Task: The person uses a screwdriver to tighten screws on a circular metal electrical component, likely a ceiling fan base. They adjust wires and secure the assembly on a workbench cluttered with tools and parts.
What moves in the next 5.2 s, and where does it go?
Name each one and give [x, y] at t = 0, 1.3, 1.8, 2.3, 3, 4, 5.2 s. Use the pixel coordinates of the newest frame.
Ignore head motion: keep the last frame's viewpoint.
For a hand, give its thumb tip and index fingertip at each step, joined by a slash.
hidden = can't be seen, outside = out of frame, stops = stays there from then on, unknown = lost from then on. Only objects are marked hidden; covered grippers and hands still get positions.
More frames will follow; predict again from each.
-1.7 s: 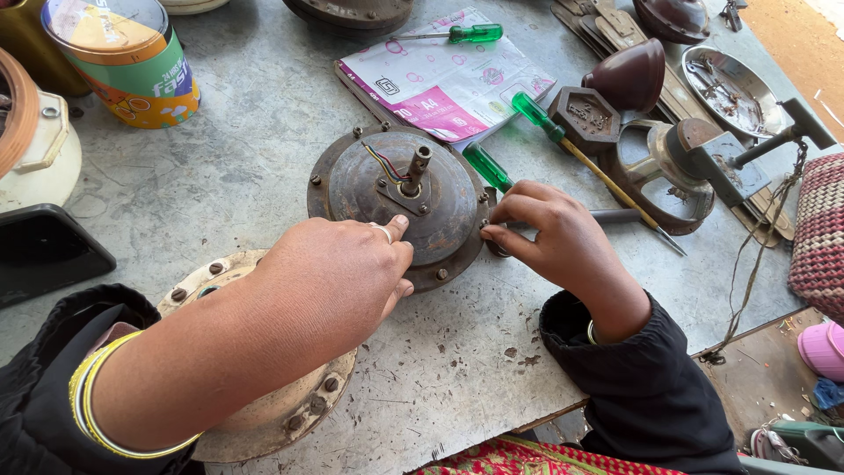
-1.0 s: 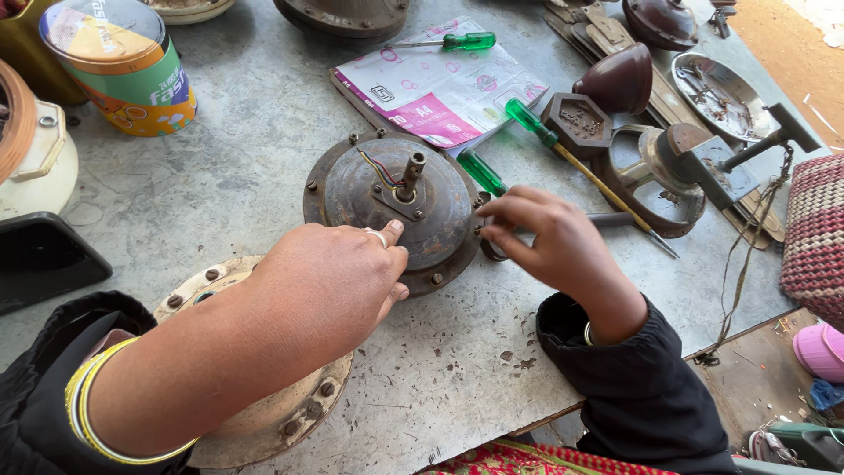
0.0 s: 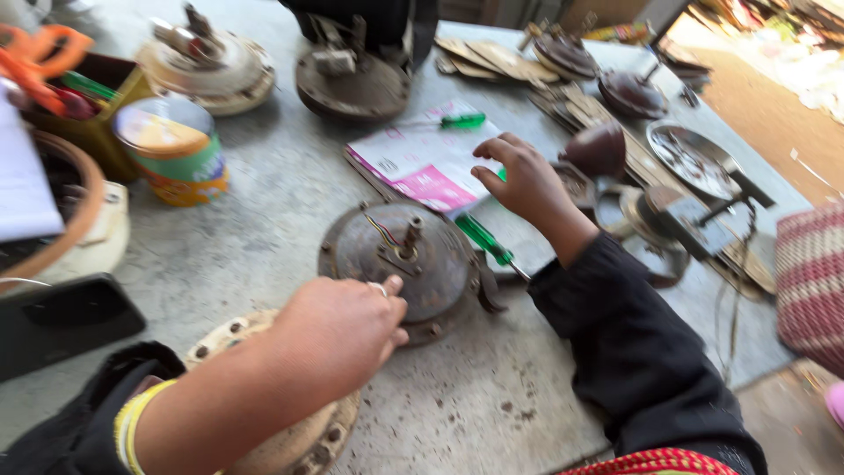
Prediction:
green-handled screwdriver: [448, 123] [595, 231] [577, 251] [541, 261] [560, 277] [547, 254] [550, 270]
dark round metal fan motor housing: [400, 268] [428, 276] [434, 293] [415, 289] [419, 289] stops
left hand: [397, 343]/[375, 329] [435, 255]/[413, 188] [473, 261]/[463, 209] [417, 245]/[418, 239] [437, 247]/[422, 237] [441, 251]/[430, 224] [442, 254]/[430, 225]
right hand: [475, 172]/[480, 155] [586, 214]/[594, 173] [580, 232]/[596, 190] [555, 237]/[553, 176] [540, 247]/[549, 217] [521, 218]/[519, 176] [529, 264]/[536, 228]

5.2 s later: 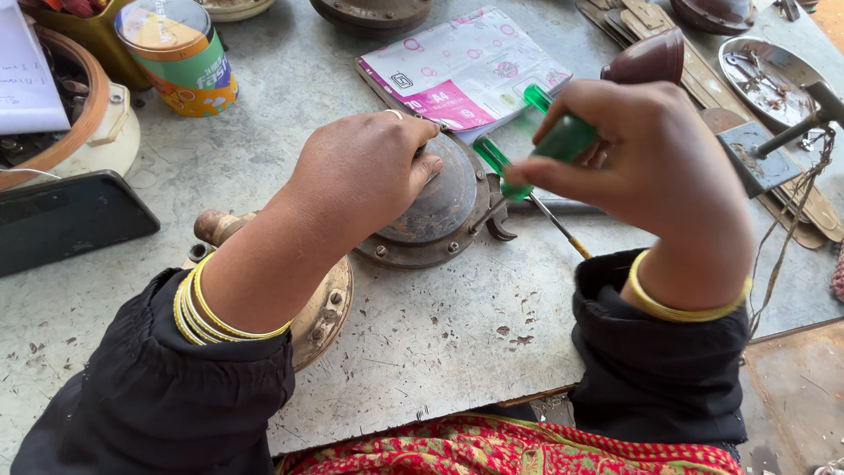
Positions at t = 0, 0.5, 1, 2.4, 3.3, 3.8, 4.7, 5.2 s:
green-handled screwdriver: [533, 173] [530, 159] [530, 176] [536, 182] [525, 179] [530, 180] [558, 186] [525, 190]
left hand: [433, 165]/[425, 135] [432, 164]/[424, 135] [417, 157]/[422, 134] [421, 159]/[426, 135] [422, 152]/[429, 135] stops
right hand: [522, 174]/[538, 136] [542, 144]/[531, 85] [515, 165]/[516, 118] [531, 165]/[528, 115] [521, 163]/[524, 127] [533, 188]/[524, 152] [546, 152]/[596, 143] [509, 178]/[544, 133]

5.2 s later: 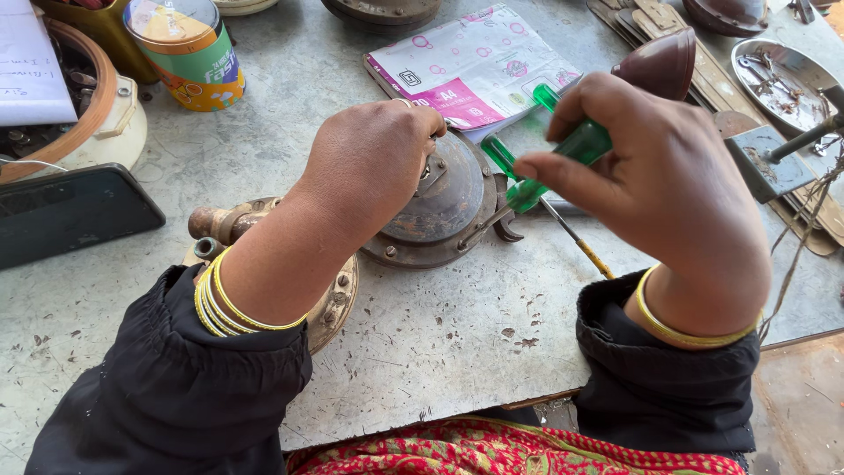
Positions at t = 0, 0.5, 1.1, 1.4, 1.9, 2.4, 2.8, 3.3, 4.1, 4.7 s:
green-handled screwdriver: [538, 185] [522, 173] [525, 186] [527, 186] [524, 196] [536, 191] [519, 170] [507, 172] [544, 188] [517, 184]
right hand: [523, 172]/[559, 128] [508, 173]/[515, 99] [515, 169]/[516, 109] [536, 188]/[514, 102] [518, 197]/[510, 136] [543, 189]/[548, 135] [524, 170]/[514, 100] [508, 163]/[495, 102] [553, 171]/[550, 126] [556, 175]/[540, 113]

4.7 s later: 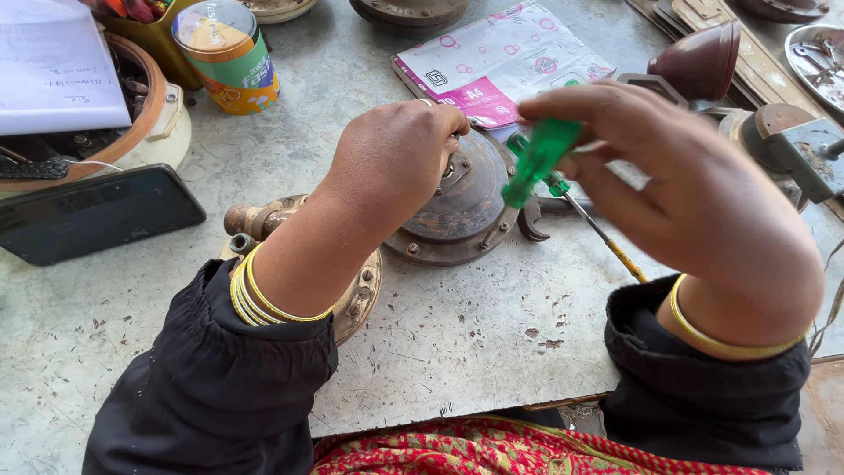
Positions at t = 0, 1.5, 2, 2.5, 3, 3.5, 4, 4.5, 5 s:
green-handled screwdriver: [527, 177] [529, 189] [609, 134] [607, 144] [594, 132] [584, 135] [581, 146] [587, 158] [592, 157]
left hand: [456, 142]/[457, 125] [457, 144]/[465, 131] [463, 149]/[472, 140] stops
right hand: [567, 167]/[550, 105] [533, 163]/[597, 150] [643, 120]/[652, 74] [648, 123]/[656, 75] [598, 93]/[623, 54] [588, 88]/[621, 54] [588, 102]/[620, 75] [598, 131]/[633, 102] [619, 143]/[631, 110]

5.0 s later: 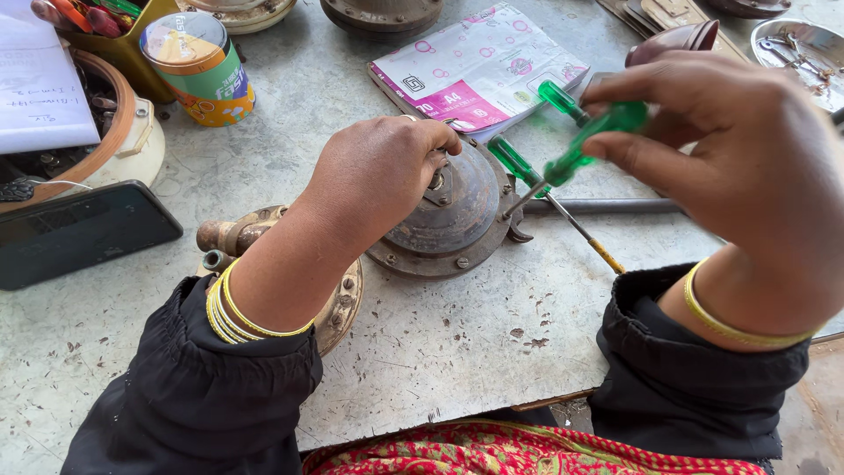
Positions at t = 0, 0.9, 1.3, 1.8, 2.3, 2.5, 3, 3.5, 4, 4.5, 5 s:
green-handled screwdriver: [571, 160] [563, 151] [575, 148] [579, 144] [574, 149] [565, 159] [567, 161] [563, 161] [569, 166] [566, 140] [566, 160]
right hand: [595, 145]/[606, 112] [601, 129]/[594, 83] [585, 102]/[599, 72] [587, 101]/[594, 69] [572, 109]/[581, 74] [585, 142]/[584, 95] [579, 142]/[568, 93] [588, 148]/[586, 95] [601, 153]/[584, 101] [579, 82]/[619, 97] [572, 132]/[595, 125]

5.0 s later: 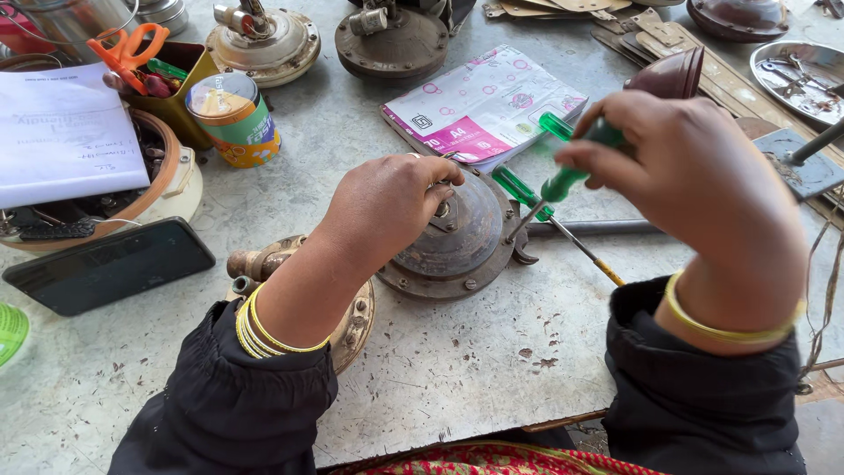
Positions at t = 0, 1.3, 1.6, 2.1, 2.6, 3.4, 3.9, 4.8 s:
green-handled screwdriver: [562, 183] [569, 161] [553, 160] [556, 163] [557, 156] [558, 158] [558, 157] [552, 161]
left hand: [451, 191]/[455, 179] [445, 188]/[454, 180] [443, 190]/[453, 182] [447, 189]/[454, 178] [458, 191]/[454, 182] [461, 195]/[431, 173] [453, 194]/[427, 178] [448, 194]/[440, 174]
right hand: [563, 158]/[588, 150] [565, 124]/[603, 114] [555, 146]/[557, 94] [562, 146]/[564, 105] [555, 121]/[573, 65] [552, 121]/[571, 81] [575, 135]/[564, 86] [548, 144]/[566, 107]

